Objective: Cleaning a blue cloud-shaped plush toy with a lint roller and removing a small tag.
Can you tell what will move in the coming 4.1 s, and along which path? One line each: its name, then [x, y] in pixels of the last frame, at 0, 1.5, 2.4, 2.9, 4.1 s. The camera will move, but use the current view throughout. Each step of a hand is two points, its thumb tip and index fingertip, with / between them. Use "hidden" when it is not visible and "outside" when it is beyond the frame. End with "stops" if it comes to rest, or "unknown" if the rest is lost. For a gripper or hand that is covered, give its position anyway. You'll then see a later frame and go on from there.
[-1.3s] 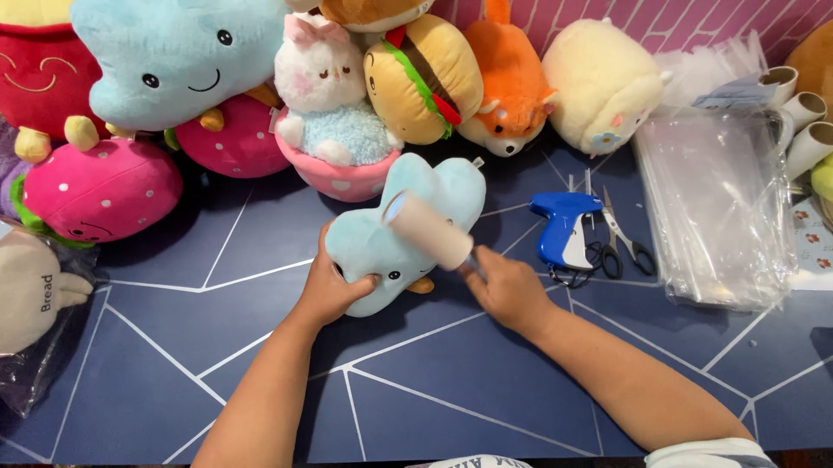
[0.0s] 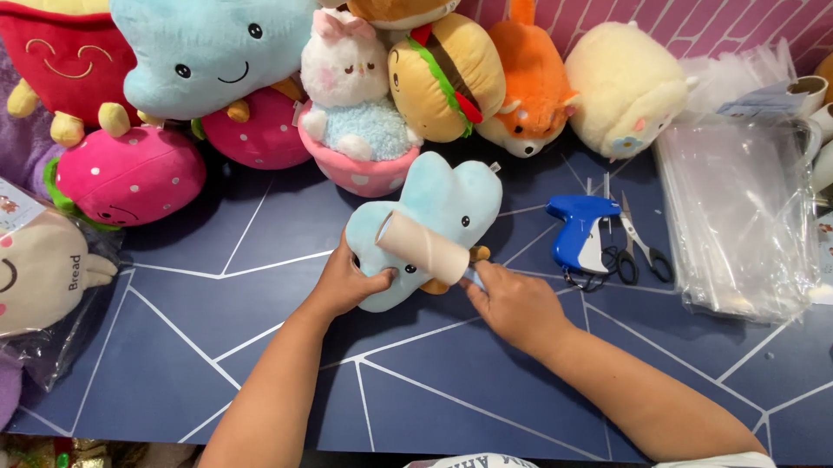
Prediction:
lint roller with blue handle: [426, 248] [410, 265] [386, 294] [392, 297] [380, 331]
left hand: [393, 274]/[363, 216] [359, 225]/[359, 208] [350, 210]/[362, 226] [339, 207]/[356, 228] [332, 206]/[352, 214]
right hand: [470, 286]/[483, 280] [456, 295]/[466, 286] [438, 317]/[452, 306] [443, 320]/[456, 309] [433, 343]/[449, 330]

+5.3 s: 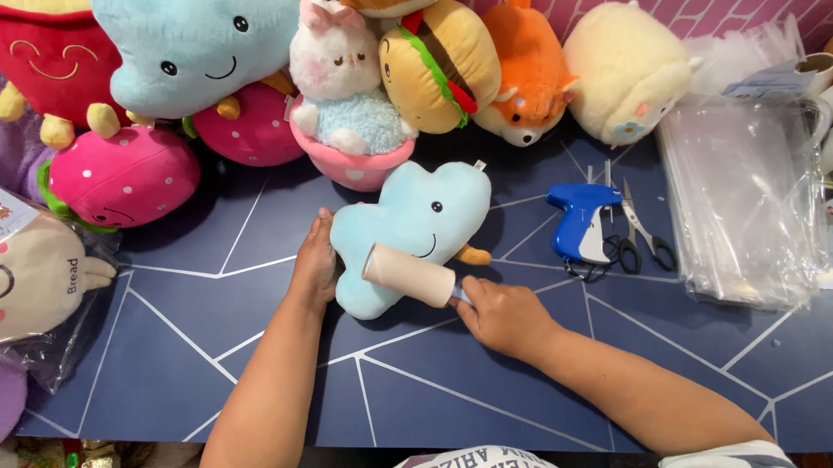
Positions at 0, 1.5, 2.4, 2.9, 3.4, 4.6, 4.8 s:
small blue cloud plush toy: [409, 237] [411, 244] [429, 246] [424, 248] [421, 245] [412, 239] [414, 244]
lint roller with blue handle: [413, 277] [489, 199] [481, 186] [495, 181] [509, 172] [398, 314] [437, 243]
left hand: [323, 203]/[348, 213] [383, 241]/[367, 221] [395, 281]/[389, 228] [388, 272]/[378, 230] [387, 264]/[375, 227] [349, 218]/[358, 215] [342, 212]/[363, 217]
right hand: [458, 302]/[472, 299] [497, 257]/[521, 263] [509, 248]/[533, 254] [516, 238]/[539, 245] [526, 230]/[550, 239] [449, 336]/[472, 327] [478, 285]/[487, 262]

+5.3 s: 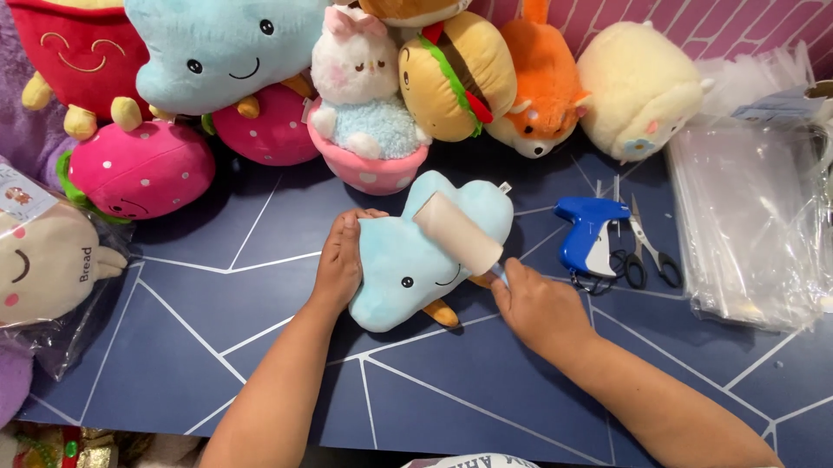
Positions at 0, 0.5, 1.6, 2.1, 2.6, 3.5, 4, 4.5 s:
small blue cloud plush toy: [428, 252] [435, 252] [448, 258] [447, 257] [434, 251] [433, 241] stops
lint roller with blue handle: [459, 234] [453, 247] [443, 254] [443, 252] [460, 237] [419, 302] [421, 306] [432, 286]
left hand: [349, 215]/[375, 223] [388, 273]/[377, 200] [409, 302]/[390, 203] [407, 304]/[402, 220] [399, 280]/[388, 218] [377, 222]/[377, 210] [375, 220]/[375, 209] [379, 223]/[381, 213]
right hand: [492, 285]/[514, 287] [485, 294]/[505, 296] [481, 301]/[500, 301] [482, 301]/[504, 302] [493, 284]/[515, 283] [463, 324]/[482, 319] [468, 311]/[488, 315] [492, 285]/[507, 299]

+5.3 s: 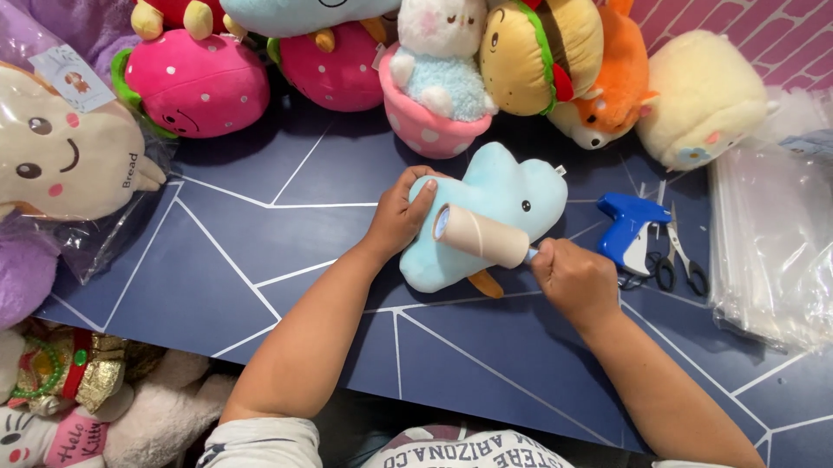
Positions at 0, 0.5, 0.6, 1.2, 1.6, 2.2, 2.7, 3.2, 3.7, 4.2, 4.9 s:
small blue cloud plush toy: [483, 214] [485, 212] [484, 211] [483, 214] [484, 215] [483, 214] [464, 226] [458, 231] [456, 245] stops
lint roller with blue handle: [485, 237] [465, 273] [470, 262] [486, 237] [483, 244] [482, 243] [485, 231] [511, 219] [516, 233] [499, 270] [501, 275]
left hand: [433, 179]/[437, 174] [428, 176]/[435, 175] [429, 177]/[437, 174] [431, 176]/[437, 173] [432, 176]/[437, 175] [423, 174]/[431, 177] [404, 186]/[404, 187] [425, 242]/[423, 193] [423, 254]/[430, 198] stops
right hand: [545, 247]/[555, 271] [526, 267]/[538, 287] [532, 259]/[541, 276] [543, 251]/[547, 265] [541, 254]/[550, 278] [541, 250]/[550, 270] [540, 252]/[546, 274] [562, 242]/[563, 273] [569, 246]/[573, 276] [554, 255]/[569, 287] [555, 263]/[571, 293]

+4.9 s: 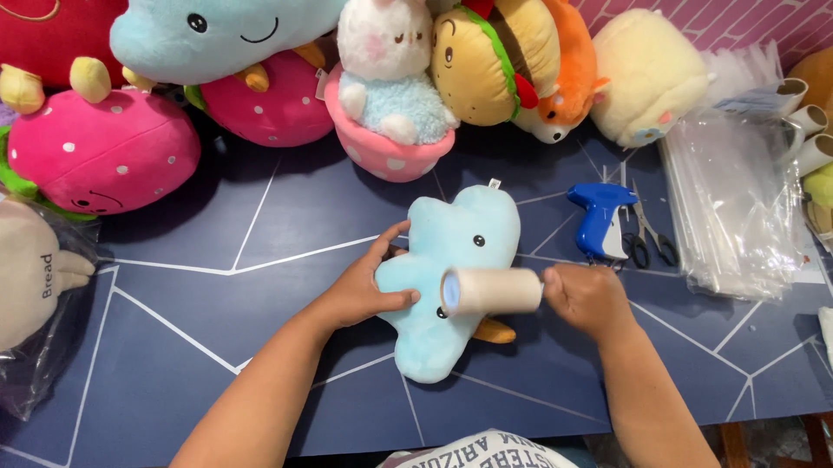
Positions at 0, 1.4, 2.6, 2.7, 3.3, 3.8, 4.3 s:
small blue cloud plush toy: [450, 278] [458, 271] [451, 281] [449, 276] [435, 271] [427, 261] [445, 242]
lint roller with blue handle: [493, 291] [504, 205] [491, 213] [470, 258] [497, 224] [504, 207] [538, 192]
left hand: [416, 301]/[406, 227] [430, 313]/[397, 274] [425, 301]/[391, 272] [420, 294]/[389, 266] [404, 274]/[379, 249] [387, 267]/[367, 247] [408, 284]/[378, 252]
right hand: [545, 271]/[564, 296] [569, 224]/[578, 262] [549, 238]/[553, 271] [530, 262]/[536, 290] [549, 234]/[554, 265] [553, 224]/[558, 258] [586, 224]/[578, 263]

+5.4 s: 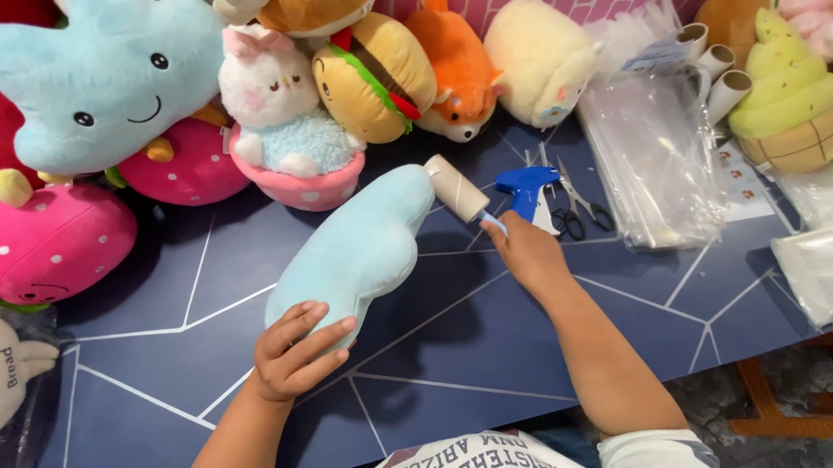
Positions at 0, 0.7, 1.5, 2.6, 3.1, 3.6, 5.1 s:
small blue cloud plush toy: [351, 257] [383, 280] [396, 280] [400, 291] [401, 280] [403, 274] [410, 273]
lint roller with blue handle: [458, 190] [423, 253] [424, 285] [467, 227] [437, 292] [414, 354] [418, 293]
left hand: [337, 334]/[339, 349] [347, 294]/[311, 266] [352, 325]/[327, 291] [358, 327]/[333, 305] [339, 301]/[329, 292] [324, 283]/[335, 298] [347, 310]/[342, 314]
right hand: [485, 224]/[504, 237] [471, 290]/[486, 287] [471, 319]/[487, 316] [492, 279]/[512, 283] [478, 331]/[490, 325] [465, 361]/[487, 358] [467, 326]/[482, 321]

